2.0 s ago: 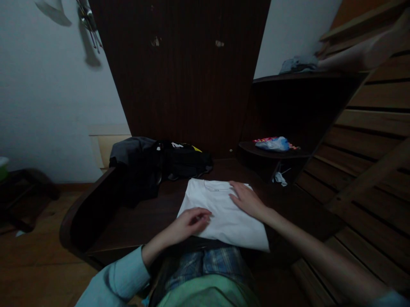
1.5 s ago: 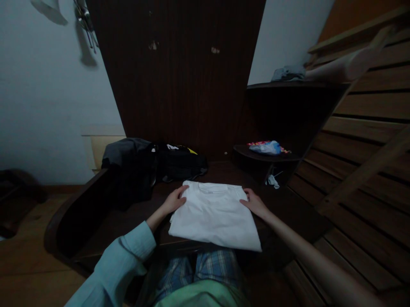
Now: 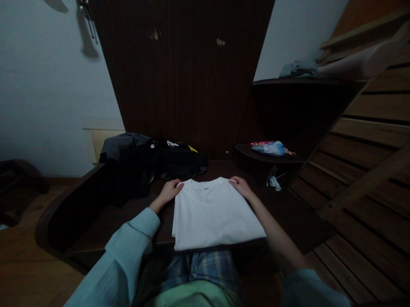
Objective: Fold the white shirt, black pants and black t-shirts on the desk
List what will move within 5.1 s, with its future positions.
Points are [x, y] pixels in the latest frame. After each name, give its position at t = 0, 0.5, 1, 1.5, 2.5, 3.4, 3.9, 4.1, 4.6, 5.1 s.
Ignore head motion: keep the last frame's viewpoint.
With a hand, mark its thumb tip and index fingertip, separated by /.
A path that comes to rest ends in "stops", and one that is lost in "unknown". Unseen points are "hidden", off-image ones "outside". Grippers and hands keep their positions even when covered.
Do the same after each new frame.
white t-shirt: [213, 212] [212, 210] [211, 207] stops
left hand: [183, 184]/[181, 189] [182, 183]/[182, 185] [182, 180]/[181, 182] [182, 181]/[182, 181] [178, 210]/[176, 217] [176, 215]/[176, 221] [177, 215]/[177, 221] [176, 215]/[177, 221] [178, 218]/[178, 222] [179, 219]/[176, 226]
right hand: [230, 181]/[229, 183] [229, 183]/[228, 183] [230, 181]/[229, 182] [229, 182]/[229, 183] [244, 203]/[248, 210] [208, 191]/[204, 183] [213, 190]/[206, 191] [213, 190]/[207, 192] [230, 185]/[227, 186] [256, 221]/[256, 227]

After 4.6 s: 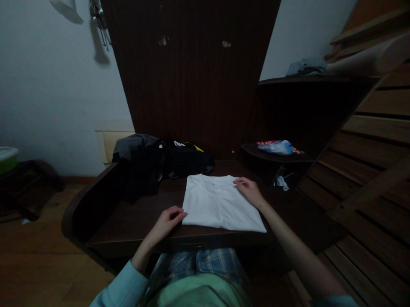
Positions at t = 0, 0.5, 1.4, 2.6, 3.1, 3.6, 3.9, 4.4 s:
left hand: [187, 214]/[186, 218] [187, 216]/[185, 222] [187, 216]/[188, 216] [187, 216]/[181, 212] [187, 210]/[183, 215] [190, 203]/[187, 209] [188, 202]/[181, 208] [189, 199]/[183, 208]
right hand: [236, 183]/[234, 184] [263, 219]/[262, 225] [260, 223]/[264, 221] [262, 221]/[274, 222] [261, 217]/[266, 217] [256, 210]/[262, 209] [257, 210]/[268, 210] [255, 204]/[258, 203]

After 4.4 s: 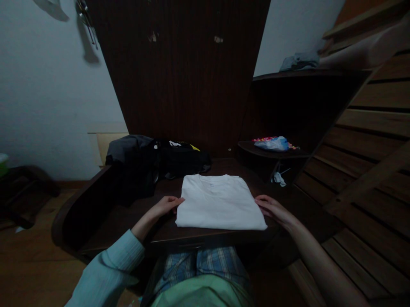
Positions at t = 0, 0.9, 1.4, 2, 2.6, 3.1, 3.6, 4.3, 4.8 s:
left hand: [186, 199]/[180, 209] [181, 199]/[175, 203] [180, 225]/[181, 226] [177, 220]/[177, 223] [175, 216]/[180, 217] [178, 213]/[185, 215] [177, 210]/[179, 216] [172, 213]/[173, 217] [171, 217]/[172, 220]
right hand: [253, 202]/[256, 201] [256, 201]/[256, 200] [259, 228]/[253, 210] [260, 220]/[258, 208] [258, 216]/[249, 199] [258, 215]/[249, 201] [258, 215]/[255, 203] [261, 216]/[258, 207] [261, 217]/[258, 209]

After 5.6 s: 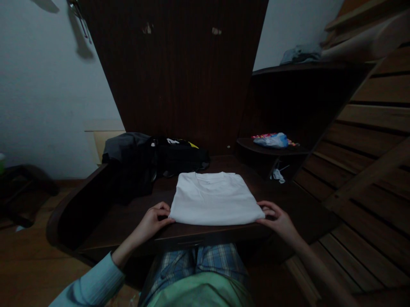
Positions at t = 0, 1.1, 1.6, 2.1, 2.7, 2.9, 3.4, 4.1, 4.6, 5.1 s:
white t-shirt: [214, 199] [212, 199] [213, 201] [212, 202] [212, 201] [211, 201] [214, 207] [215, 207] [216, 204] [218, 203]
left hand: [175, 220]/[175, 220] [172, 216]/[160, 222] [174, 211]/[169, 222] [187, 214]/[187, 201] [183, 196]/[180, 186] [183, 178]/[181, 172] [185, 178]/[186, 178] [187, 178]/[189, 177] [185, 176]/[186, 176] [183, 181]/[188, 170]
right hand: [256, 219]/[257, 206] [262, 215]/[261, 207] [253, 208]/[253, 204] [231, 213]/[231, 201] [238, 197]/[239, 188] [235, 178]/[234, 174] [235, 175]/[237, 178] [237, 176]/[241, 176] [236, 177]/[238, 177] [198, 227]/[197, 201]

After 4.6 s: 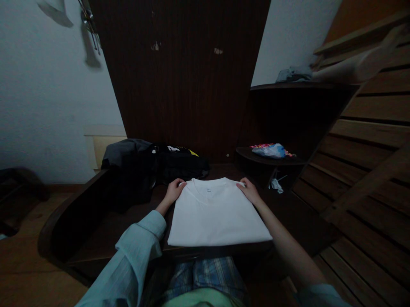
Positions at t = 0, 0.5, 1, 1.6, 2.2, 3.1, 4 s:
white t-shirt: [215, 212] [218, 212] [234, 193] [237, 187] [236, 186] [230, 175] [229, 176]
black pants: [177, 168] [177, 168] [177, 168] [177, 168] [177, 168] [177, 168] [168, 172]
left hand: [185, 183]/[185, 183] [183, 188]/[189, 177] [174, 187]/[178, 181] [184, 185]/[184, 178] [182, 174]/[182, 168] [167, 182]/[167, 170] [167, 171]/[168, 165]
right hand: [236, 185]/[238, 186] [198, 237]/[197, 209] [213, 210]/[211, 199] [211, 211]/[212, 194] [219, 210]/[220, 193] [216, 184]/[216, 179] [212, 183]/[213, 181]

